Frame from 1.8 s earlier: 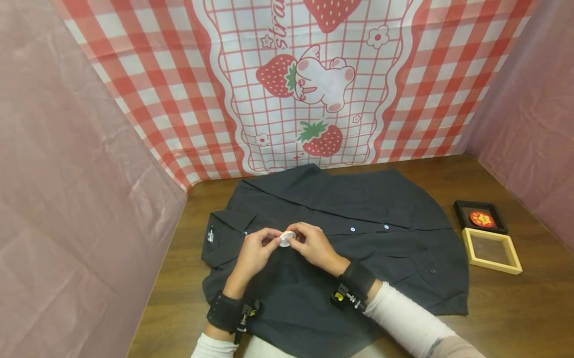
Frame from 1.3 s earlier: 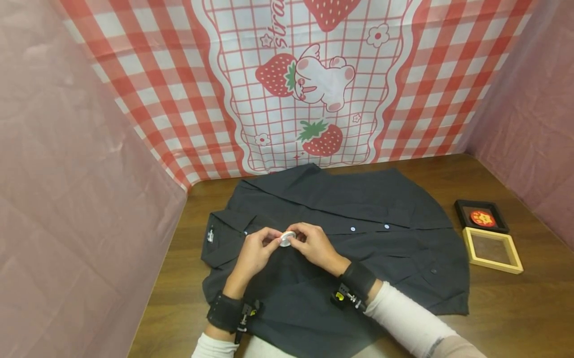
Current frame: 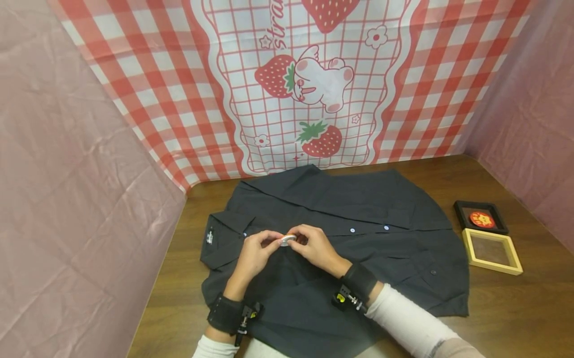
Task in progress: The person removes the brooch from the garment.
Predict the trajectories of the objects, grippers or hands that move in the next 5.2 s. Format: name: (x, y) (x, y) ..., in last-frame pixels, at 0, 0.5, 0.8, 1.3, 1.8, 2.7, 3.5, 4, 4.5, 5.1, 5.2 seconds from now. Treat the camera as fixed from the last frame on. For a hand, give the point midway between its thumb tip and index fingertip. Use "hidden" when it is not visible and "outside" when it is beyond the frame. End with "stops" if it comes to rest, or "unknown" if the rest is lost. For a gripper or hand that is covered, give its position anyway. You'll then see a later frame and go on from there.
round orange brooch: (287, 240) (288, 241) (288, 240) (287, 241) (287, 241) (289, 242) (290, 241) (292, 240) (296, 237) (300, 235) (302, 234)
right hand: (293, 238) (292, 242) (292, 242) (292, 243) (292, 244) (293, 245) (295, 245) (296, 243) (300, 242) (304, 238) (306, 237)

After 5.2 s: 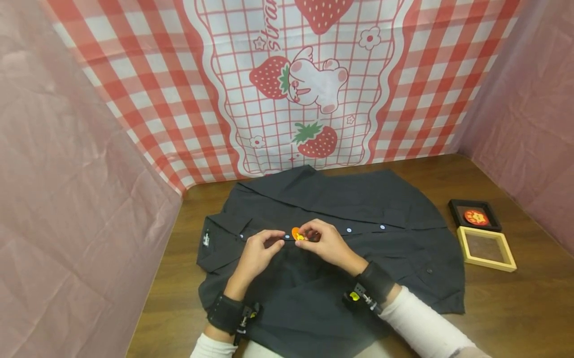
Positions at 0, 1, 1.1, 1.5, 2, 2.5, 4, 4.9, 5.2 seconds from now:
round orange brooch: (299, 235) (317, 225) (318, 225) (324, 222) (330, 220) (337, 219) (354, 221) (365, 221) (372, 219)
right hand: (303, 238) (321, 228) (322, 227) (327, 225) (333, 223) (339, 222) (355, 223) (365, 221) (372, 220)

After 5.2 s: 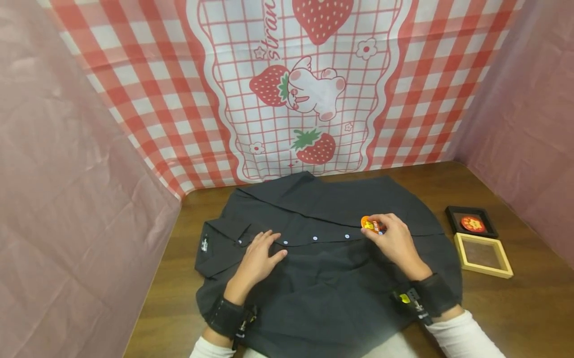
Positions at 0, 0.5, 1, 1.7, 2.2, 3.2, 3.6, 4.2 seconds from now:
round orange brooch: (370, 224) (377, 225) (383, 225) (399, 228) (409, 228) (427, 233) (435, 235) (452, 233)
right hand: (370, 225) (378, 225) (384, 226) (399, 228) (408, 227) (426, 232) (433, 234) (450, 231)

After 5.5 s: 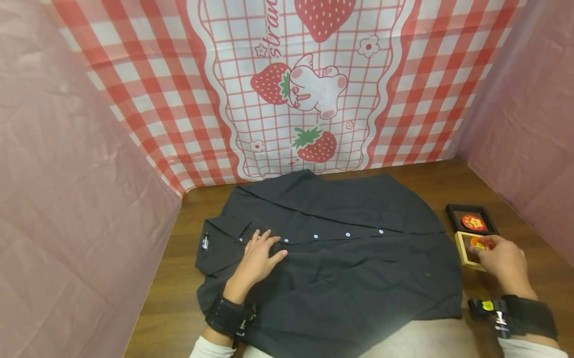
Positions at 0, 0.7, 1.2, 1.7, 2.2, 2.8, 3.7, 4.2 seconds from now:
right hand: (483, 243) (477, 248) (477, 249) (478, 250) (477, 251) (473, 242) (455, 233) (444, 225)

